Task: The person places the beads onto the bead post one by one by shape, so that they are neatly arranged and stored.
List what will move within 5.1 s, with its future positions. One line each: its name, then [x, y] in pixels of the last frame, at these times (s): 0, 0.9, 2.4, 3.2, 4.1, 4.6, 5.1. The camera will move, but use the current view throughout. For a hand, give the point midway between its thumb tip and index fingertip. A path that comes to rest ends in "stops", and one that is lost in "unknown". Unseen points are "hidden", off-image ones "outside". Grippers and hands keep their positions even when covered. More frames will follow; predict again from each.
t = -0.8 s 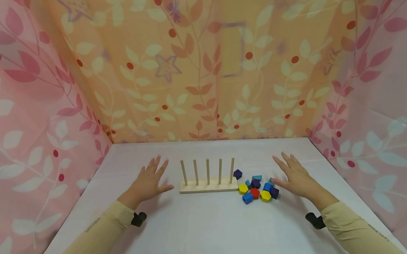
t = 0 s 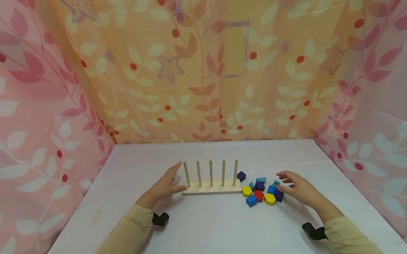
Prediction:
purple cube bead: [279, 195] [279, 195] [272, 174] [246, 150] [199, 153] [188, 156] [185, 160]
left hand: [182, 176] [187, 189] stops
right hand: [276, 182] [277, 199] [269, 175] [244, 151] [197, 155] [186, 157] [183, 160]

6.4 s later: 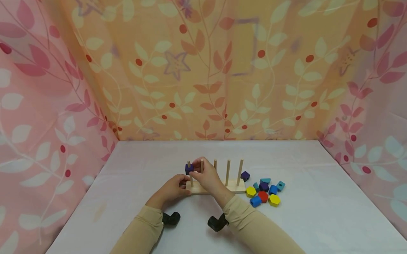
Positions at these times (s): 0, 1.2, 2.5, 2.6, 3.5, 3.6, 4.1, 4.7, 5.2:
purple cube bead: [189, 169] [192, 182] stops
right hand: [190, 169] [194, 182] [203, 180] [207, 180] [257, 177] [259, 178] [264, 184] [265, 191] [262, 188]

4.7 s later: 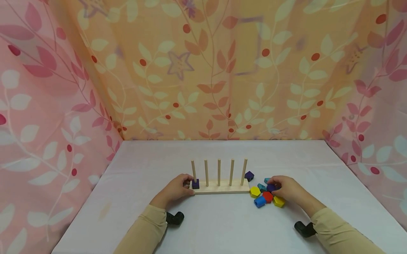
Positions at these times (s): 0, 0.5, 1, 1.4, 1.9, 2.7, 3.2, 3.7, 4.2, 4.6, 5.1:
purple cube bead: [272, 188] [270, 187] [271, 183] [268, 182] [266, 180] [261, 160] [248, 150] [226, 149] [203, 154] [194, 156] [193, 157]
right hand: [270, 191] [267, 189] [268, 185] [268, 180] [266, 180] [262, 160] [249, 151] [227, 151] [204, 155] [193, 157] [193, 157]

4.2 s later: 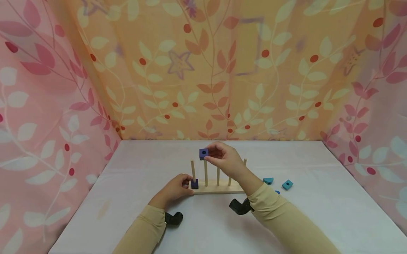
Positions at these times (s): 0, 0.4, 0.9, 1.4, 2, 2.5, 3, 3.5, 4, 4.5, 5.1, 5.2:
purple cube bead: [203, 154] [194, 155] [193, 157] [192, 163] [193, 172] [194, 178] stops
right hand: [204, 155] [193, 156] [193, 157] [194, 160] [194, 174] [195, 179] [196, 181] [200, 179] [212, 181] [241, 176] [249, 171] [248, 172]

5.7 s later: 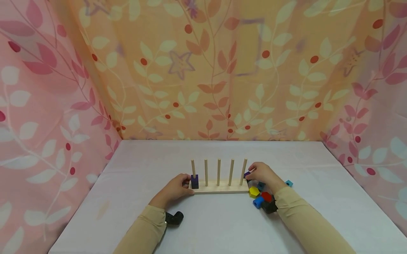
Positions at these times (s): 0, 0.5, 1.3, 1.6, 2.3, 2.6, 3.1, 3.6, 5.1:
purple cube bead: [247, 176] [248, 174] [249, 159] [248, 153] [219, 150] [205, 153] [193, 157] [193, 157] [194, 175]
right hand: [247, 176] [247, 174] [250, 157] [250, 152] [219, 151] [205, 154] [193, 157] [192, 158] [195, 176]

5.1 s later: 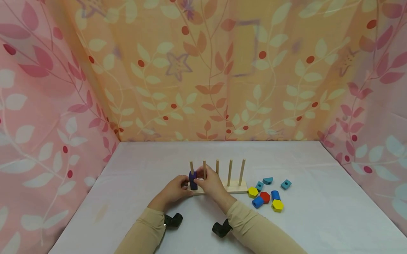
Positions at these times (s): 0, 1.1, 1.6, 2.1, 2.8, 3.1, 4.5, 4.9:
blue cylinder bead: [258, 202] [258, 202] [258, 202] [258, 202] [259, 204] [260, 203] [245, 169] [228, 163]
right hand: [194, 177] [210, 181] [239, 182] [253, 193] [257, 204] [256, 205] [243, 171] [227, 163]

